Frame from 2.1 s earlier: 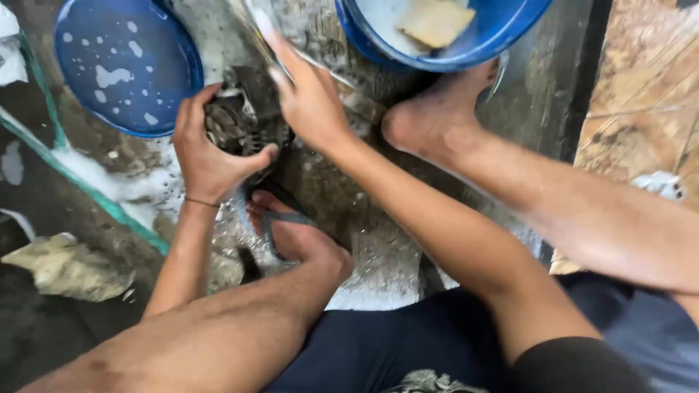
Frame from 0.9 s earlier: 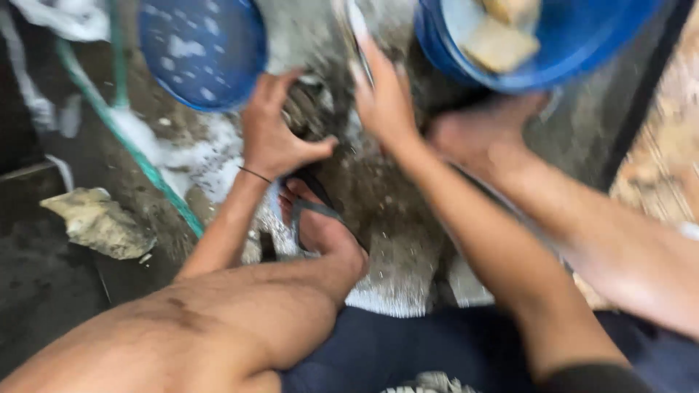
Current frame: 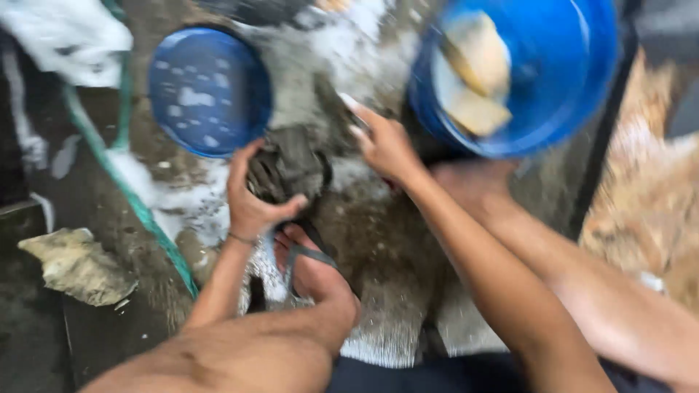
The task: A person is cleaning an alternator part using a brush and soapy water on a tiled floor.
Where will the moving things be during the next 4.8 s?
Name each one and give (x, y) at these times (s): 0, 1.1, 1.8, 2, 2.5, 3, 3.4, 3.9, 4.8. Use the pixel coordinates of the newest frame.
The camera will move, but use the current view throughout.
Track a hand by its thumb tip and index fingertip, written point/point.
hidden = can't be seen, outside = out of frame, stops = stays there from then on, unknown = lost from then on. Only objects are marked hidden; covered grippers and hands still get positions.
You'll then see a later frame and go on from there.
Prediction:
metal alternator: (288, 168) (171, 146) (230, 206) (230, 206) (238, 181) (275, 171) (284, 181) (280, 181) (260, 183)
red-handled wire brush: (354, 118) (205, 97) (205, 97) (205, 97) (321, 119) (368, 151) (593, 158) (504, 91) (486, 100)
left hand: (302, 196)/(261, 143) (185, 165)/(148, 116) (222, 226)/(217, 172) (229, 228)/(220, 169) (263, 211)/(220, 147) (291, 205)/(260, 140) (300, 210)/(267, 155) (296, 213)/(260, 154) (280, 201)/(239, 155)
right hand: (352, 132)/(346, 100) (120, 45)/(130, 74) (242, 146)/(217, 133) (247, 177)/(224, 161) (341, 173)/(358, 134) (366, 191)/(371, 168) (528, 197)/(522, 160) (493, 113)/(490, 101) (495, 112)/(478, 92)

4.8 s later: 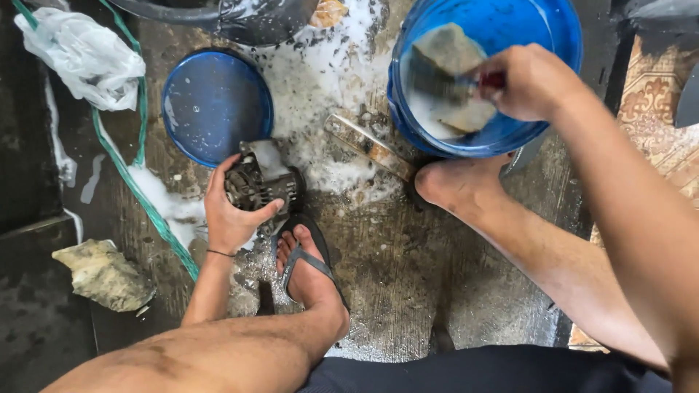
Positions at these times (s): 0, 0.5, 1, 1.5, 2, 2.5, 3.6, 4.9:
metal alternator: (260, 182) (295, 200) (322, 201) (317, 195) (315, 196) (310, 197) stops
red-handled wire brush: (459, 83) (503, 143) (431, 220) (407, 204) (404, 192) (414, 200) (388, 228) (390, 212)
left hand: (279, 198)/(240, 157) (302, 227)/(295, 171) (330, 224)/(327, 172) (333, 216)/(313, 169) (334, 212)/(308, 169) (329, 220)/(305, 168) (314, 242)/(315, 189) (329, 219)/(308, 181)
right hand: (481, 100)/(464, 83) (487, 191)/(488, 173) (410, 254)/(403, 221) (391, 249)/(387, 217) (385, 235)/(382, 203) (398, 243)/(389, 214) (388, 263)/(373, 237) (376, 242)/(367, 214)

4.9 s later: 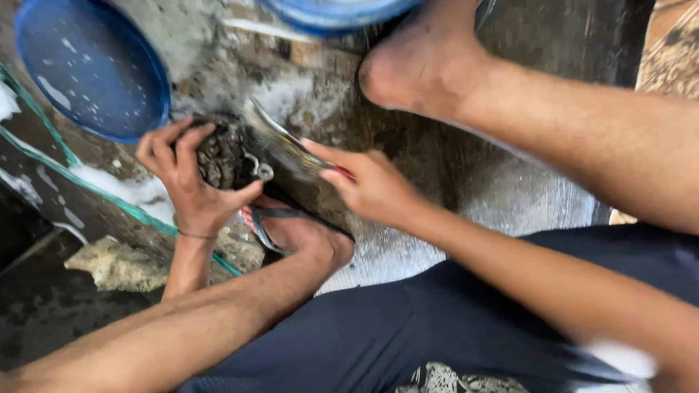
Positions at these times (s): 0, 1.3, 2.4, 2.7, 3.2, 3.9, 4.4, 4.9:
metal alternator: (227, 155) (225, 150) (222, 150) (230, 154) (211, 175) (203, 176) (212, 178) (222, 186)
red-handled wire brush: (300, 148) (311, 152) (305, 151) (255, 97) outside outside outside outside
left hand: (268, 164)/(211, 129) (270, 163)/(210, 128) (264, 173)/(209, 131) (260, 183)/(206, 140) (238, 198)/(183, 172) (228, 200)/(181, 169) (238, 198)/(183, 173) (232, 223)/(180, 148)
right hand: (329, 176)/(306, 144) (309, 162)/(293, 130) (319, 175)/(303, 139) (288, 135)/(263, 94) outside outside (256, 182)/(259, 141) (262, 184)/(253, 146)

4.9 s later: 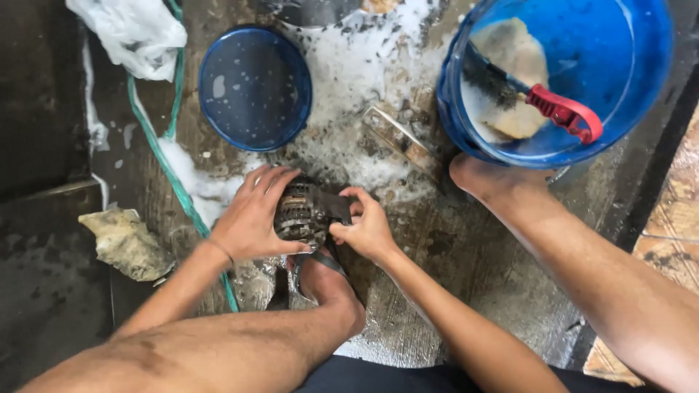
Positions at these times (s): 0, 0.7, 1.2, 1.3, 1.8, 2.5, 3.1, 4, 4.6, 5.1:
metal alternator: (308, 215) (318, 206) (343, 173) (345, 175) (352, 176) (352, 178) (356, 182) (344, 180) (352, 181) (356, 184)
red-handled wire brush: (529, 94) (529, 94) (529, 94) (529, 94) (529, 94) (510, 85) (501, 89) (382, 172) (365, 160) (409, 188)
left hand: (307, 249)/(302, 174) (313, 249)/(312, 177) (346, 216)/(328, 146) (350, 216)/(328, 147) (362, 217)/(332, 149) (366, 220)/(336, 150) (365, 222)/(341, 156) (363, 216)/(338, 151) (365, 220)/(342, 153) (367, 225)/(349, 154)
right hand: (334, 227)/(340, 195) (335, 216)/(342, 182) (356, 175)/(358, 137) (362, 174)/(358, 136) (374, 177)/(367, 134) (527, 112)/(525, 90) (516, 108)/(502, 96) (410, 217)/(390, 180) (393, 201)/(374, 168) (438, 224)/(416, 192)

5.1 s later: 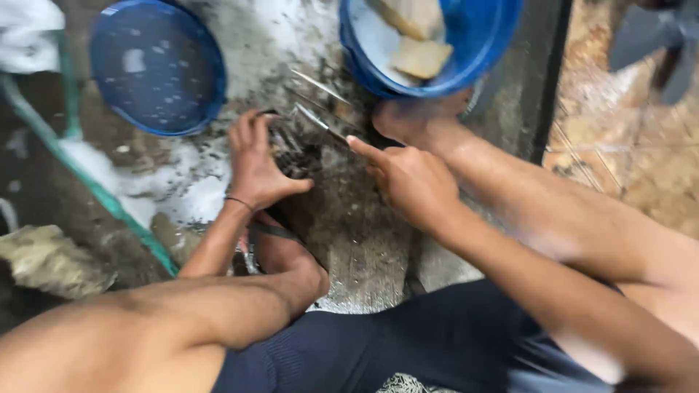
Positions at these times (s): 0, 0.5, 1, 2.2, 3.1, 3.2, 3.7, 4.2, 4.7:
red-handled wire brush: (333, 133) (311, 113) (356, 135) (346, 133) (338, 126) (326, 117) (357, 173) (320, 100) (354, 160)
left hand: (307, 183)/(271, 114) (304, 183)/(273, 117) (302, 184)/(272, 118) (306, 176)/(281, 114) (313, 180)/(290, 124) (311, 177)/(290, 121) (306, 172)/(280, 118) (309, 181)/(293, 127) (311, 177)/(289, 122)
right hand: (367, 162)/(340, 135) (349, 149)/(324, 116) (379, 168)/(361, 134) (374, 176)/(360, 142) (372, 178)/(356, 143) (357, 159)/(340, 123) (381, 205)/(369, 178) (340, 148)/(326, 113) (377, 204)/(364, 169)

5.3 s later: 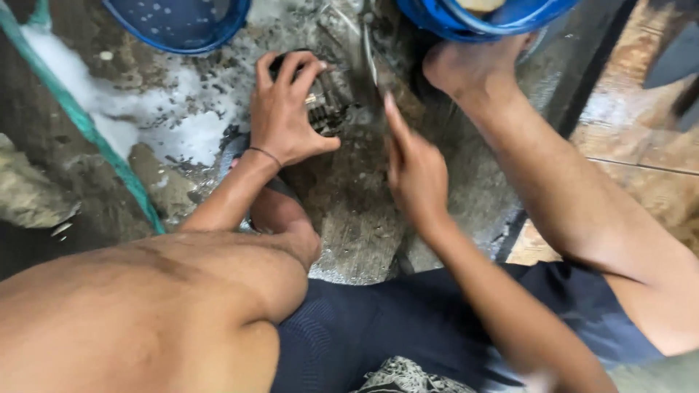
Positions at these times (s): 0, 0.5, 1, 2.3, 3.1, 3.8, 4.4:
metal alternator: (315, 96) (315, 86) (316, 92) (301, 90) (309, 97) stops
red-handled wire brush: (376, 79) (381, 98) (360, 34) (378, 96) (359, 77) (355, 77) (345, 49)
left hand: (336, 135)/(323, 67) (333, 132)/(318, 60) (331, 134)/(325, 66) (318, 137)/(314, 67) (332, 147)/(311, 69) (332, 140)/(309, 62) (331, 141)/(306, 65)
right hand: (390, 144)/(389, 101) (391, 157)/(392, 114) (367, 94)/(370, 48) (394, 145)/(388, 102) (384, 164)/(379, 121) (372, 133)/(365, 86) (368, 115)/(358, 64)

